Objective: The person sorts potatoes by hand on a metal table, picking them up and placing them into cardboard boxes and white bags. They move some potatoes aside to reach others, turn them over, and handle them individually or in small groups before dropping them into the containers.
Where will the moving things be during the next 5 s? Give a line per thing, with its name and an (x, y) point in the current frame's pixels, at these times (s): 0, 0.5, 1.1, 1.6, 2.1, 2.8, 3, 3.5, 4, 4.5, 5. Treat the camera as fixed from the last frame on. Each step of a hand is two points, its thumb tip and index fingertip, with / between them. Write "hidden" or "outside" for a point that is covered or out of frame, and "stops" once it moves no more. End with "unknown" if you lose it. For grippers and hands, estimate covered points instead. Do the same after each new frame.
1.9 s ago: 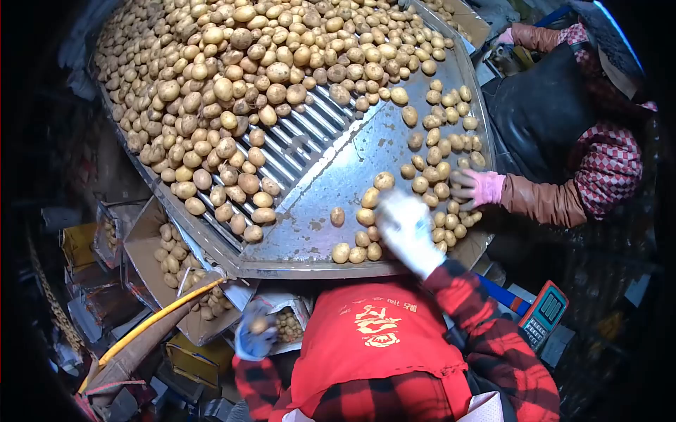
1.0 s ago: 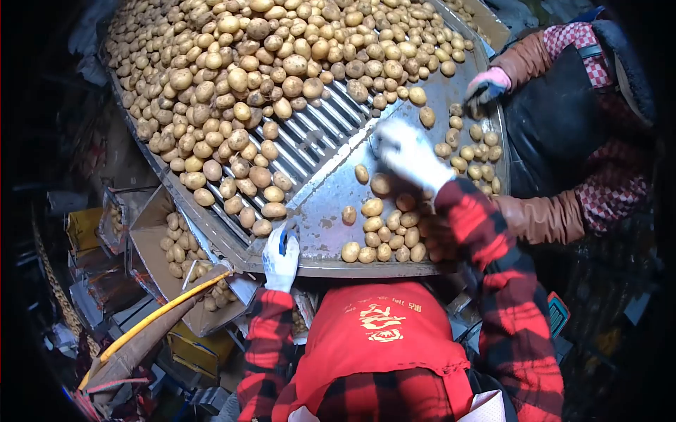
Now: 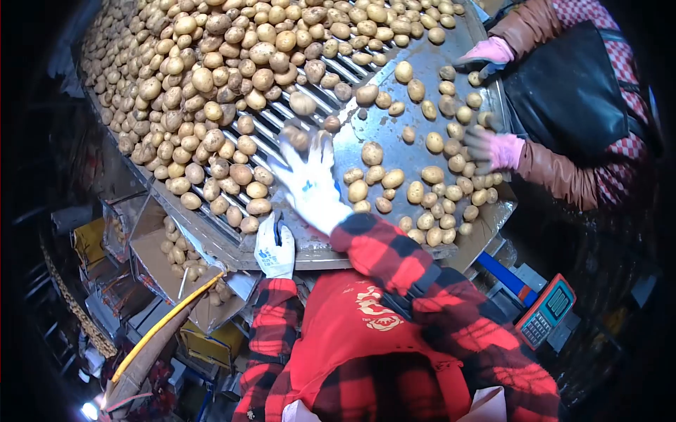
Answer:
muddy brown potato: (302, 103) (289, 142) (289, 142) (289, 142) (289, 142) (289, 142) (289, 142) (289, 142) (289, 142) (289, 142) hidden
large pale potato: (367, 94) (367, 94) (367, 94) (320, 132) hidden hidden hidden hidden hidden hidden hidden
tan oval potato: hidden hidden hidden (294, 263) (245, 306) hidden hidden hidden hidden hidden hidden
left hand: (283, 227)/(275, 212) (325, 240)/(337, 228) (323, 252)/(335, 236) (284, 256)/(300, 250) (233, 306)/(246, 295) (113, 291)/(118, 277) (163, 273)/(164, 260) (272, 228)/(261, 211) (258, 33)/(241, 16) (310, 86)/(297, 60) (280, 185)/(281, 156)
right hand: (288, 188)/(276, 162) (386, 194)/(386, 180) (349, 173)/(356, 158) (326, 146)/(304, 133) (162, 277)/(138, 270) (336, 258)/(326, 244) (304, 204)/(294, 183) (387, 143)/(385, 120) (283, 30)/(288, 6) (346, 77)/(345, 47) (303, 195)/(292, 167)

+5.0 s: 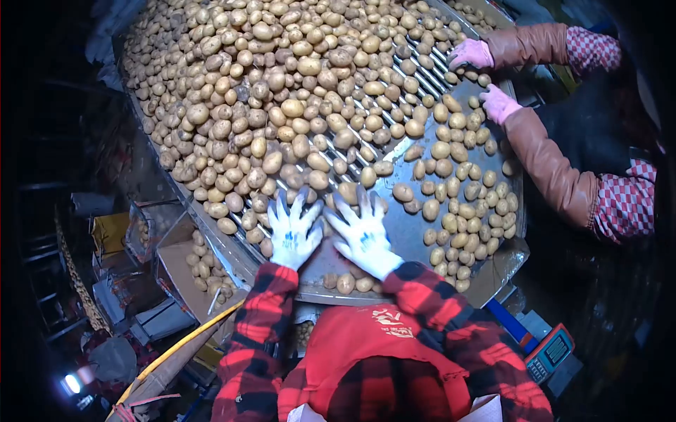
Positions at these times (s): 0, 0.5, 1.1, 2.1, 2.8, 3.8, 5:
large golden potato: hidden (381, 213) hidden (308, 307) (307, 312) (242, 375) (240, 322)
dirt-stained potato: hidden hidden hidden (308, 281) (300, 288) (223, 360) hidden
tan potato: hidden hidden hidden (287, 248) (334, 267) (345, 289) (357, 293)
left hand: (316, 227)/(320, 201) (321, 210)/(312, 186) (336, 285)/(335, 269) (292, 284)/(305, 265) (286, 295)/(294, 274) (220, 367)/(219, 355) (235, 326)/(240, 313)
right hand: (336, 239)/(330, 214) (437, 180)/(437, 159) (374, 237)/(368, 216) (284, 227)/(271, 209) (337, 266)/(329, 254) (342, 270)/(332, 276) (359, 309)/(356, 296)

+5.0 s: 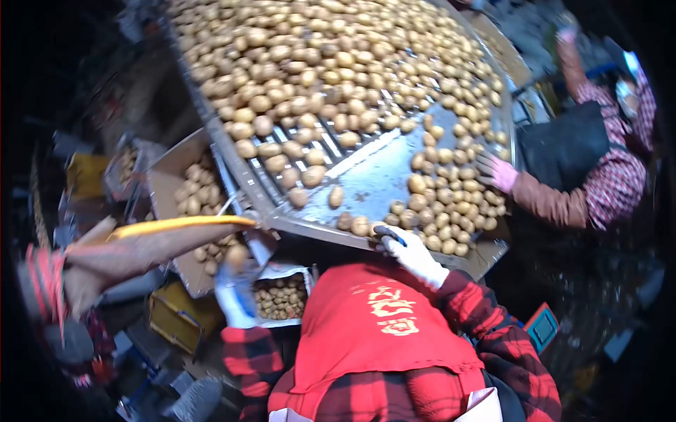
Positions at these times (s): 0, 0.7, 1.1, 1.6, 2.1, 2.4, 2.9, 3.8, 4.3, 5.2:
large oblong potato: hidden (414, 184) (414, 184) (402, 182) (389, 179) (356, 207) (367, 193) (342, 212) (352, 217) (376, 193)
brown oval potato: hidden hidden hidden hidden hidden hidden hidden (373, 182) (381, 181) (396, 150)
left hand: (230, 260)/(235, 249) (361, 223)/(364, 212) (357, 221)/(358, 207) (354, 222)/(354, 210) (372, 169)/(382, 172) (363, 170)/(375, 177) (384, 155)/(389, 157) (364, 164)/(382, 170) (367, 164)/(388, 170) (386, 154)/(404, 152)
right hand: (384, 241)/(377, 233) (425, 207)/(432, 185) (455, 193)/(464, 174) (449, 184)/(456, 165) (407, 177)/(401, 155) (399, 112)/(400, 95) (431, 85)/(429, 80) (456, 141)/(458, 122) (439, 86)/(448, 78) (414, 172)/(416, 152)

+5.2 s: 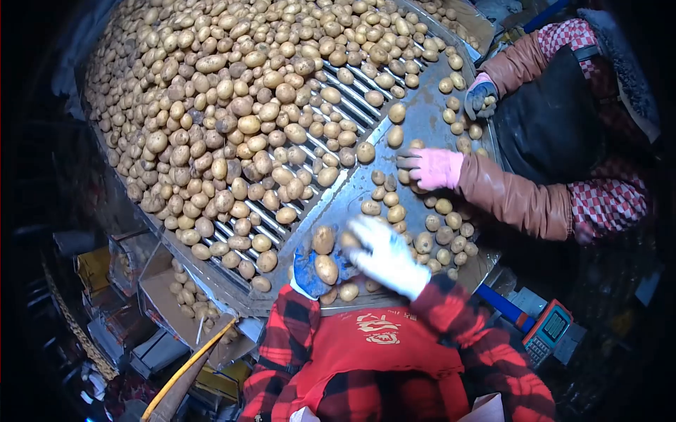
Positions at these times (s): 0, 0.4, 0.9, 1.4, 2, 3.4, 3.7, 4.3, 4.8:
large oblong potato: (326, 269) (242, 371) hidden hidden hidden hidden hidden hidden hidden
brown oval potato: (323, 239) (229, 357) hidden hidden hidden hidden hidden hidden hidden
round tan potato: hidden hidden hidden (325, 326) (307, 346) hidden hidden hidden hidden
speckled oblong potato: (295, 273) (295, 273) (295, 273) (295, 273) (295, 273) (295, 273) (295, 273) (295, 273) (310, 293)
left hand: (309, 257)/(336, 232) (239, 360)/(232, 348) (250, 339)/(259, 332) (317, 308)/(334, 308) (304, 326)/(319, 310) (191, 394)/(196, 384) (226, 350)/(232, 339) (307, 311)/(313, 299) (317, 304)/(323, 291)
right hand: (353, 253)/(353, 224) (380, 321)/(376, 304) (414, 246)/(423, 226) (401, 279)/(413, 258) (431, 244)/(446, 225) (360, 330)/(353, 318) (304, 320)/(294, 310) (415, 286)/(415, 267) (323, 236)/(315, 215)

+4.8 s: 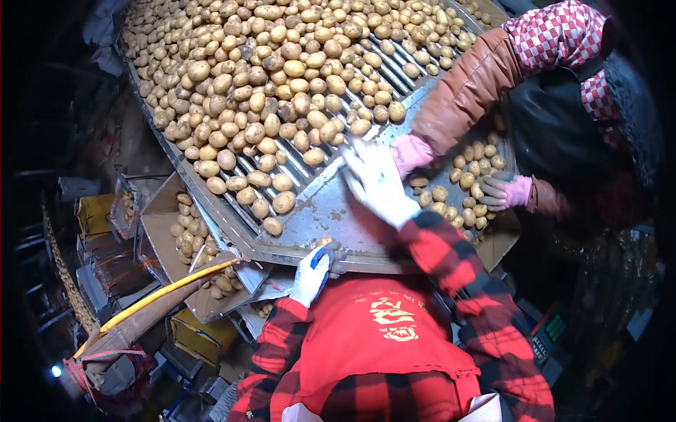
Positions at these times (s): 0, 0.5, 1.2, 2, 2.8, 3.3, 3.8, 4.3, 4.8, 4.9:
handful of small potatoes: hidden hidden (334, 188) (333, 188) (351, 218) (355, 192) (328, 182) (329, 174) (342, 172) (335, 181)
left hand: (328, 255)/(335, 245) (343, 211)/(353, 208) (329, 165)/(343, 155) (323, 176)/(337, 175) (337, 206)/(358, 201) (345, 191)/(362, 175) (329, 184)/(336, 169) (333, 175)/(336, 161) (339, 165)/(346, 156) (333, 175)/(339, 165)
right hand: (350, 176)/(347, 151) (361, 121)/(359, 105) (356, 158)/(348, 146) (376, 158)/(371, 137) (384, 220)/(381, 198) (358, 230)/(355, 207) (368, 128)/(364, 110) (353, 86)/(355, 53) (361, 93)/(360, 76) (379, 101)/(375, 87)

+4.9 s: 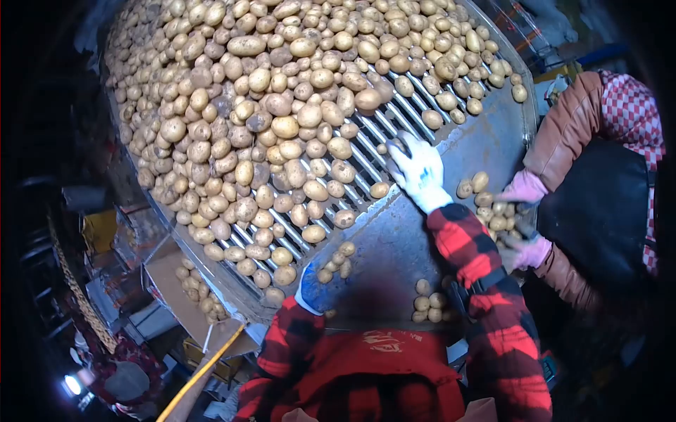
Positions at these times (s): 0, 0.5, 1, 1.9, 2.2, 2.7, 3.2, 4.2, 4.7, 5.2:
handful of small potatoes: (337, 262) (359, 265) (334, 296) (281, 353) hidden hidden hidden hidden hidden hidden
golden oval potato: hidden hidden hidden (327, 307) (327, 307) (327, 307) (327, 307) (336, 312) (350, 320) (368, 329)
round yellow potato: hidden hidden hidden hidden hidden (423, 304) (423, 304) (423, 304) (415, 283) hidden
left hand: (335, 257)/(342, 242) (349, 261)/(358, 250) (327, 293)/(341, 275) (277, 355)/(276, 344) (289, 351)/(293, 337) (309, 338)/(310, 325) (353, 360)/(355, 349) (332, 296)/(338, 287) (397, 286)/(415, 279) (364, 241)/(390, 236)
right hand: (391, 163)/(387, 146) (374, 149)/(375, 131) (403, 152)/(406, 140) (286, 360)/(284, 345) (332, 347)/(329, 334) (405, 363)/(399, 353) (437, 364)/(429, 355) (417, 353)/(420, 340) (441, 305)/(448, 272) (392, 272)/(387, 250)

